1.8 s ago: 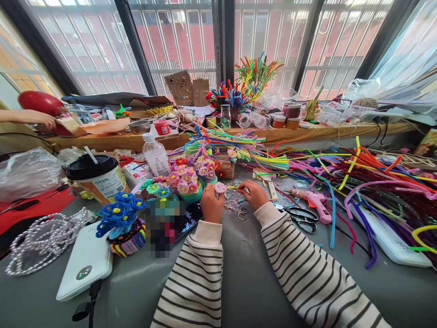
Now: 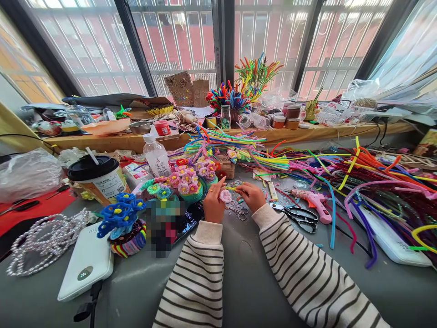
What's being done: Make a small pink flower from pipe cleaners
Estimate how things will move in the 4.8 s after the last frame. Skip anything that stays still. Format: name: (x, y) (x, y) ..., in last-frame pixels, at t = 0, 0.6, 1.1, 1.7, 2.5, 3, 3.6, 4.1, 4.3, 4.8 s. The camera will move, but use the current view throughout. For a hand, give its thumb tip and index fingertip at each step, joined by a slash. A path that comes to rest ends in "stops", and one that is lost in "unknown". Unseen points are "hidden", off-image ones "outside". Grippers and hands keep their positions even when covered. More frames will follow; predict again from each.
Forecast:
large black-handled scissors: (296, 216) (296, 216) (296, 216) (287, 211) (290, 226) (272, 216) (260, 202) (257, 210) stops
short yellow pipe cleaner piece: (232, 189) (231, 190) hidden hidden hidden hidden (234, 180) (233, 178) (234, 180) (235, 182)
left hand: (223, 190)/(227, 180) (226, 193)/(228, 193) (225, 193)/(228, 191) (229, 195)/(233, 191) (228, 196)/(232, 193) (229, 193)/(234, 190) (229, 186)/(233, 181) (229, 185)/(232, 181) (229, 187)/(233, 183) (230, 188)/(234, 185)
right hand: (236, 191)/(234, 190) (233, 193)/(231, 193) (253, 197)/(251, 196) (304, 221)/(292, 214) (295, 238)/(301, 240) (272, 221)/(265, 220) (262, 207)/(255, 214) (263, 219)/(256, 224) stops

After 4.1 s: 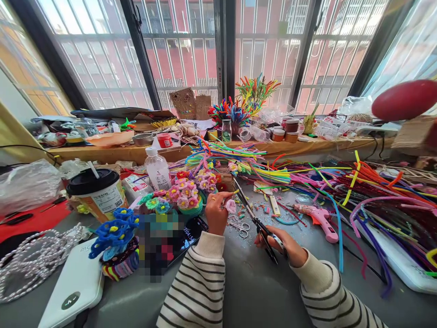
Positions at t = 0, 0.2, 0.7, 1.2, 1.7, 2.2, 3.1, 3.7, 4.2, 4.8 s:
pink pipe cleaner flower: (231, 206) (231, 207) (231, 208) (235, 209) (236, 211) (235, 209) (236, 212) (235, 210) (238, 212) (239, 212)
large black-handled scissors: (260, 228) (259, 228) (259, 227) (260, 230) (260, 232) (268, 229) (271, 227) (272, 226) (283, 227) (271, 254)
short yellow pipe cleaner piece: (234, 192) (235, 194) (236, 196) hidden hidden hidden (241, 200) (243, 199) hidden hidden
left hand: (230, 199)/(233, 195) (230, 201)/(234, 197) (231, 202)/(235, 199) (233, 205)/(238, 199) (234, 206)/(238, 203) (234, 205)/(238, 202) (239, 205)/(239, 201) (238, 205)/(240, 202) (238, 207)/(242, 203) (239, 209)/(244, 204)
right hand: (267, 238)/(259, 243) (265, 239)/(260, 244) (266, 238)/(259, 243) (259, 238)/(264, 243) (259, 237)/(264, 244) (263, 231)/(271, 241) (246, 199)/(245, 199) (280, 241)/(282, 236) (282, 226)/(285, 235) (291, 260)/(282, 267)

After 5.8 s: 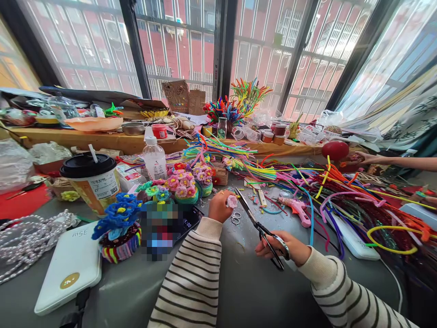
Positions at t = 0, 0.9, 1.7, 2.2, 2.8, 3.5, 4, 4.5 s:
pink pipe cleaner flower: (232, 201) (230, 199) (233, 202) (234, 201) (228, 195) stops
large black-handled scissors: (262, 230) (260, 230) (256, 224) (256, 223) (254, 223) (252, 220) stops
left hand: (232, 201)/(236, 198) (234, 197)/(237, 197) (235, 201)/(240, 202) (235, 200)/(239, 202) (236, 193)/(236, 201) (236, 191)/(236, 198) (233, 193)/(236, 198) (231, 197)/(236, 196)
right hand: (266, 237)/(263, 248) (272, 246)/(256, 247) (262, 233)/(257, 242) (260, 233)/(256, 241) (260, 234)/(254, 242) (253, 231)/(254, 238) stops

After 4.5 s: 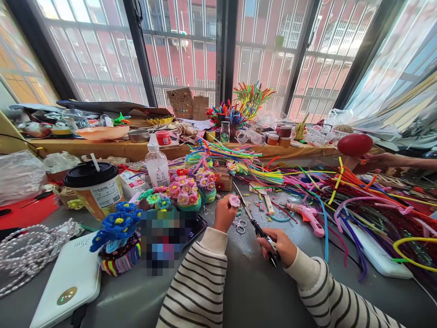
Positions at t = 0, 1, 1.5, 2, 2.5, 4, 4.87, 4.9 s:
pink pipe cleaner flower: (234, 200) (231, 202) (233, 206) (237, 210) (238, 211) (242, 212) stops
large black-handled scissors: (258, 230) (278, 229) (290, 235) (305, 242) stops
right hand: (257, 240)/(263, 247) (279, 242)/(285, 243) (253, 201)/(250, 203) (245, 197)/(244, 204) (244, 197)/(244, 207) stops

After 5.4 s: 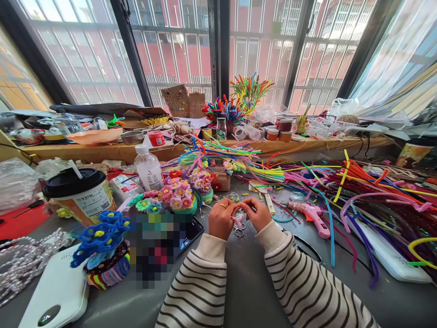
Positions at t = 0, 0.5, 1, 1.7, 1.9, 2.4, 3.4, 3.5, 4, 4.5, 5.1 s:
pink pipe cleaner flower: (238, 219) (228, 213) (231, 216) (244, 204) (239, 209) (240, 205) (239, 205) (239, 206) (238, 215) (243, 218) (236, 211)
short yellow pipe cleaner piece: (240, 203) (243, 203) hidden hidden hidden hidden (250, 204) (246, 204) (244, 206) (251, 222) (260, 238)
left hand: (239, 208)/(239, 206) (228, 202)/(225, 198) (230, 203)/(229, 199) (230, 199)/(236, 206) (236, 202)/(240, 206) (235, 203)/(236, 203) (243, 207)/(244, 204) (244, 209)/(245, 204) (244, 211)/(247, 207) (247, 219)/(250, 217) (235, 204)/(238, 204)
right hand: (241, 203)/(242, 207) (246, 203)/(245, 205) (235, 214)/(234, 216) (250, 203)/(248, 204) (246, 208)/(243, 209) (248, 205)/(247, 206) (254, 201)/(254, 206) (249, 201)/(250, 205) (246, 204)/(247, 209) (246, 211)/(247, 216) (260, 237)/(263, 239)

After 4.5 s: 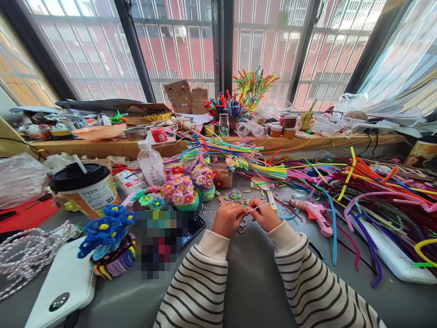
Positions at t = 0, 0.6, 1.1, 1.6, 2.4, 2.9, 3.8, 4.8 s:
pink pipe cleaner flower: (244, 214) (237, 207) (240, 207) (241, 208) (241, 200) (239, 198) (243, 199) (243, 200)
pink hot glue gun: (315, 212) (315, 212) (313, 209) (304, 201) (290, 190) (285, 191) (280, 193) (279, 194)
short yellow pipe cleaner piece: (253, 218) (261, 235) stops
left hand: (248, 215)/(251, 213) (236, 200)/(239, 200) (239, 202)/(239, 203) (239, 202)/(239, 204) (235, 199)/(236, 199) (232, 197)/(234, 197) (236, 199)/(238, 199) (236, 199)/(238, 198)
right hand: (247, 207)/(249, 212) (261, 233)/(264, 235) (307, 215)/(311, 214) unknown

